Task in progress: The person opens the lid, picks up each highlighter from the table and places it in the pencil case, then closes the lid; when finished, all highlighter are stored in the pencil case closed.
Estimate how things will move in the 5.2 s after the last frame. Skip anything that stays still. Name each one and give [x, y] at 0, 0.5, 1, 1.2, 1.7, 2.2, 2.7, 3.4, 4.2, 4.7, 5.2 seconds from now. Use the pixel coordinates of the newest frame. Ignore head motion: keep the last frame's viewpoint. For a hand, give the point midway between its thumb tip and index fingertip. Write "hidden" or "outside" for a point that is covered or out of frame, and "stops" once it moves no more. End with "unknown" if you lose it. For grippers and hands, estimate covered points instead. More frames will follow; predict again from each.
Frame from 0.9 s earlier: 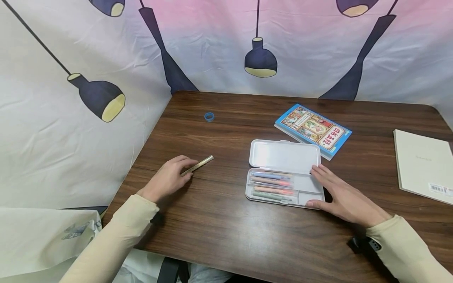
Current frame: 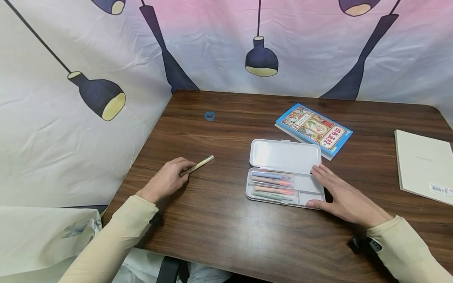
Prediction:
yellow highlighter: [197, 166] [198, 167] [197, 167] [199, 166] [221, 166] [259, 179] [276, 192] [278, 194] [277, 194] stops
left hand: [185, 170] [185, 171] [185, 171] [186, 170] [207, 170] [241, 182] [261, 192] [262, 193] [261, 192] [260, 186] [250, 155]

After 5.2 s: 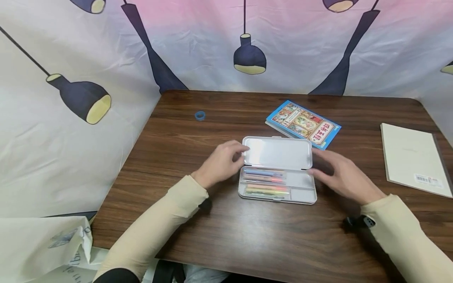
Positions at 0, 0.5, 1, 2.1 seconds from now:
left hand: [241, 154] [241, 140] [245, 143] unknown
right hand: [305, 160] [299, 143] [301, 148] unknown

